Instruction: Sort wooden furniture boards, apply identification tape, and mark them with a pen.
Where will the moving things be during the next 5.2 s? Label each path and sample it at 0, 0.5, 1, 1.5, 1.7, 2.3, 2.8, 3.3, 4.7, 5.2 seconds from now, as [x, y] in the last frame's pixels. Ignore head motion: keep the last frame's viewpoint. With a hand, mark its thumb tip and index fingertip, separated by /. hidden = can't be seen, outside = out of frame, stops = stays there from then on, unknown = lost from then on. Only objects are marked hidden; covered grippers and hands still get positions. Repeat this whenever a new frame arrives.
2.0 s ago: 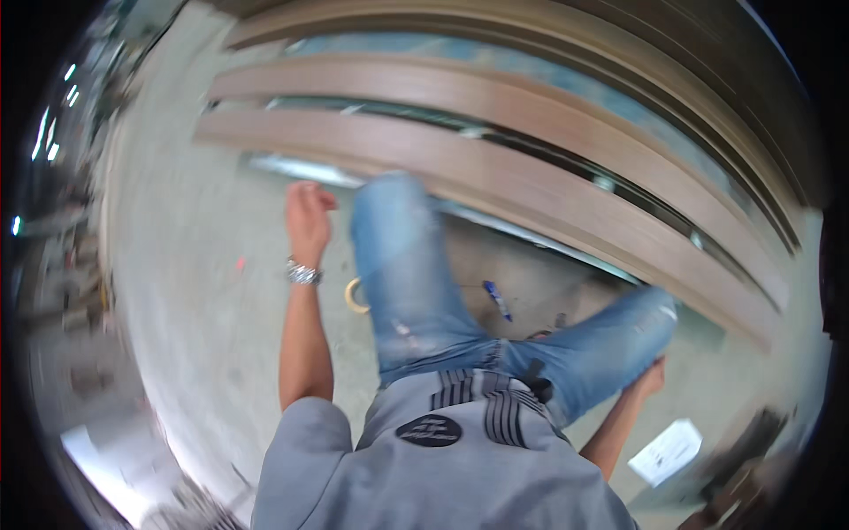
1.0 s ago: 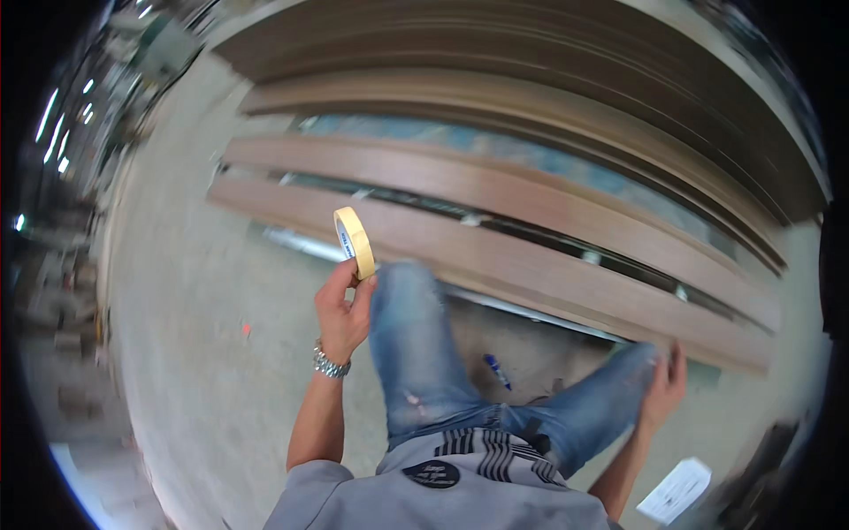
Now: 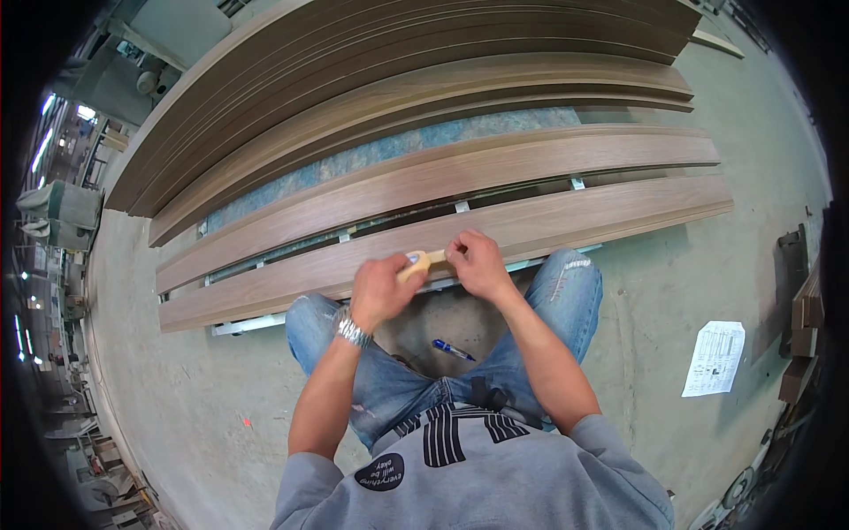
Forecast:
roll of masking tape: [417, 262] [375, 254] [376, 256] [375, 253] [374, 255] [398, 259] [383, 250] [401, 218] [367, 185] [379, 192]
left hand: [424, 279]/[410, 272] [420, 241]/[414, 240] [420, 244]/[416, 243] [423, 241]/[415, 243] [424, 242]/[415, 245] [436, 259]/[418, 270] [385, 266]/[382, 255] [414, 241]/[409, 215] [409, 163]/[408, 167] [425, 169]/[421, 169]
right hand: [452, 250]/[453, 250] [445, 237]/[456, 237] [466, 242]/[478, 236] [426, 275]/[434, 240] [426, 278]/[434, 243] [430, 278]/[434, 245] [463, 255]/[483, 228] [431, 214]/[436, 214] [419, 199]/[425, 171] [418, 205]/[419, 179]

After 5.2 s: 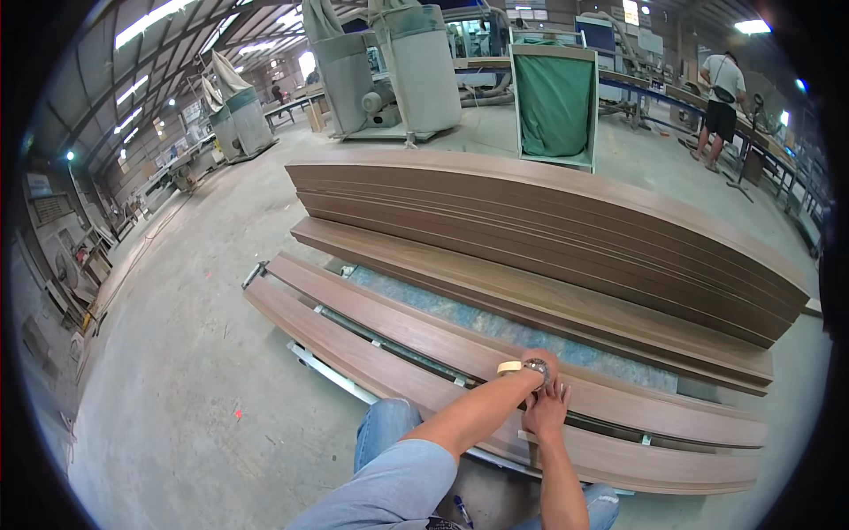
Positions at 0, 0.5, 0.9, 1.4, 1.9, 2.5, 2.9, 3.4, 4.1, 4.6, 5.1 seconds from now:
roll of masking tape: [511, 367] [412, 373] [337, 371] [331, 480] hidden hidden hidden hidden hidden hidden hidden
blue marker pen: [463, 510] [463, 510] [463, 510] [463, 510] [461, 503] [548, 459] [552, 451] [539, 452] stops
left hand: [552, 372]/[548, 369] [543, 360]/[537, 352] [336, 374]/[334, 371] [342, 465]/[333, 462] [399, 340]/[396, 335] [484, 391]/[479, 366] stops
right hand: [529, 394]/[542, 376] [521, 393]/[541, 371] [552, 397]/[575, 384] [543, 391]/[556, 372] [457, 515]/[467, 510] [529, 457]/[534, 450] [537, 438]/[543, 438] [527, 441]/[531, 440] stops

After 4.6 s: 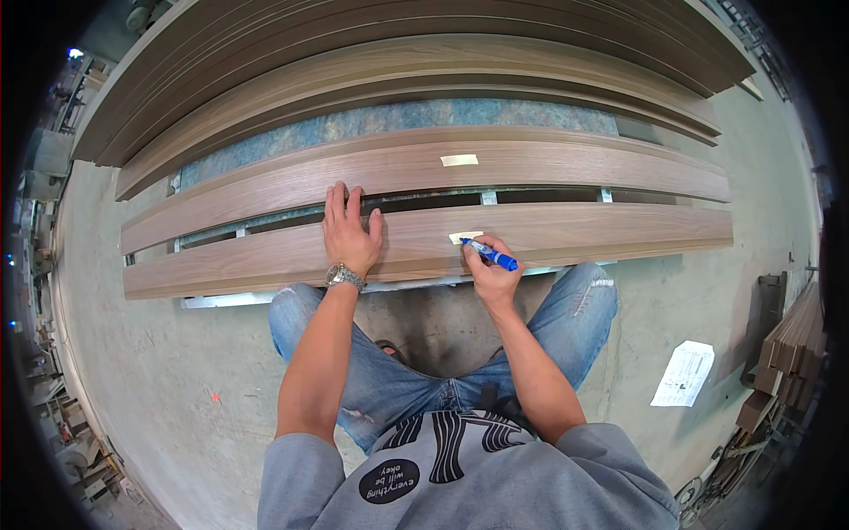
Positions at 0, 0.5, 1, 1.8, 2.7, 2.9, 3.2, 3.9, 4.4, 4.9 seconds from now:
blue marker pen: [491, 253] [489, 253] [488, 253] [492, 252] [487, 259] [502, 254] [526, 223] [486, 170] stops
right hand: [469, 247]/[475, 242] [469, 245]/[474, 242] [468, 246]/[473, 241] [472, 243]/[477, 239] [468, 251]/[472, 248] [480, 246]/[483, 239] [498, 206]/[501, 201] [465, 164]/[470, 161] stops

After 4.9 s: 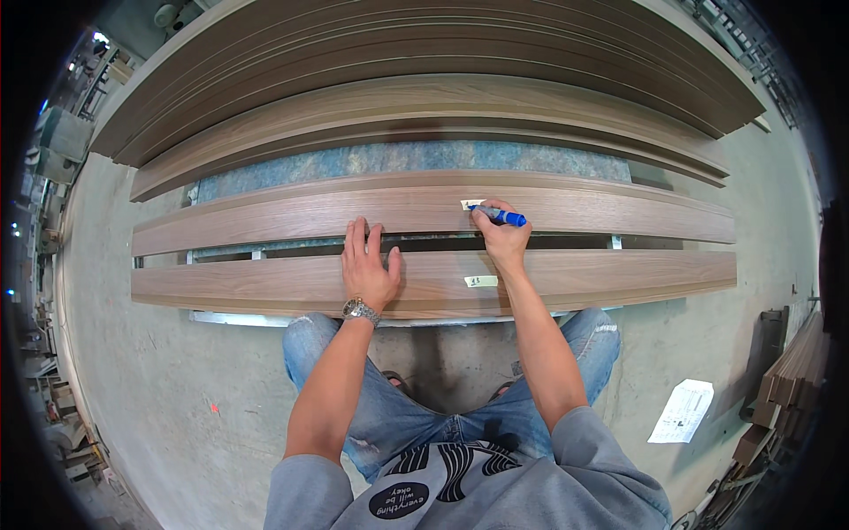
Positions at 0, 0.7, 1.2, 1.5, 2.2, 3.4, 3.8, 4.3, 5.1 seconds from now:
blue marker pen: [499, 215] [500, 214] [509, 213] [508, 214] [510, 215] [517, 218] [517, 217] [534, 251] [447, 362]
right hand: [477, 210]/[483, 206] [480, 210]/[486, 205] [488, 208]/[493, 205] [487, 209]/[493, 205] [490, 209]/[496, 206] [496, 208]/[501, 207] [497, 207]/[501, 206] [511, 239]/[520, 225] [460, 367]/[465, 348]

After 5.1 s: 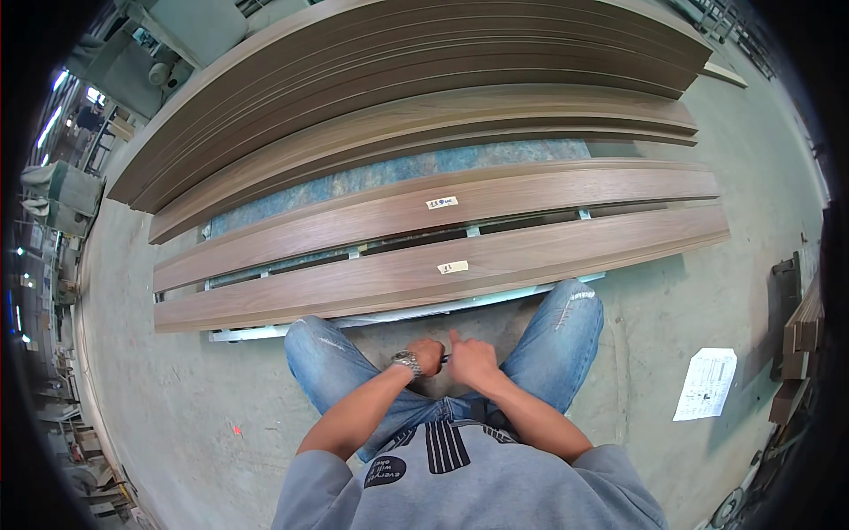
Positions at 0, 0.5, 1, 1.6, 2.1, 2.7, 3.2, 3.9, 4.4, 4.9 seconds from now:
bundle of long brown boards: [422, 274] [422, 274] [424, 273] [450, 291] [438, 282] [458, 301] [735, 399] hidden hidden hidden
left hand: [435, 364]/[435, 360] [406, 312]/[399, 266] [394, 310]/[409, 255] [420, 303]/[417, 267] [323, 266]/[319, 244] [259, 260]/[241, 286] [307, 438]/[280, 377] outside unknown
right hand: [453, 356]/[457, 340] [451, 331]/[459, 317] [455, 314]/[454, 316] [503, 289]/[493, 297] [515, 279]/[505, 294] [587, 301]/[560, 305] [791, 408]/[766, 392] unknown

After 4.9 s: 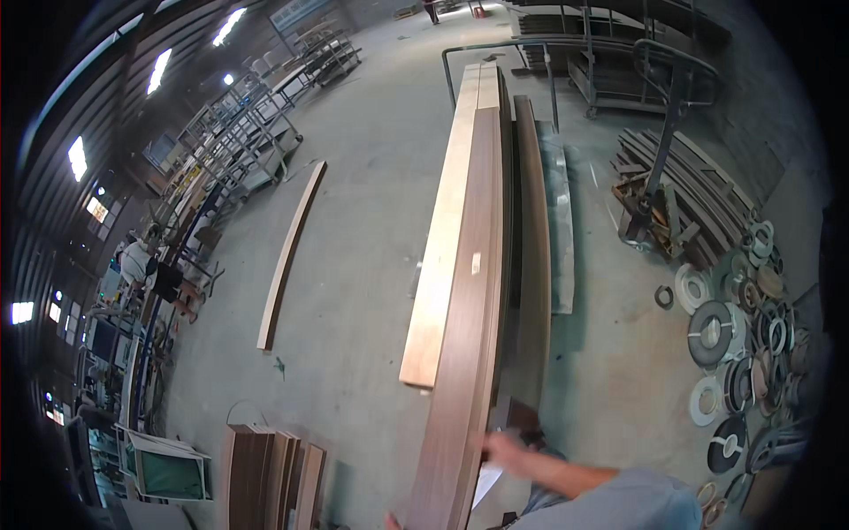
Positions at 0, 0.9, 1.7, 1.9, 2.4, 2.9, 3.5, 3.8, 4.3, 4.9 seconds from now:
bundle of long brown boards: [476, 281] [489, 182] [479, 240] [479, 240] [479, 240] [479, 240] hidden hidden hidden hidden
bundle of long brown boards: [310, 488] [310, 488] [310, 488] [310, 488] [310, 488] [310, 488] [310, 488] outside outside outside
left hand: [407, 529]/[401, 529] [456, 308]/[448, 308] outside outside outside outside outside outside outside outside
right hand: [470, 444]/[461, 439] [497, 265]/[513, 248] [497, 370]/[511, 366] [495, 376]/[503, 384] [472, 491]/[479, 487] outside outside outside outside outside

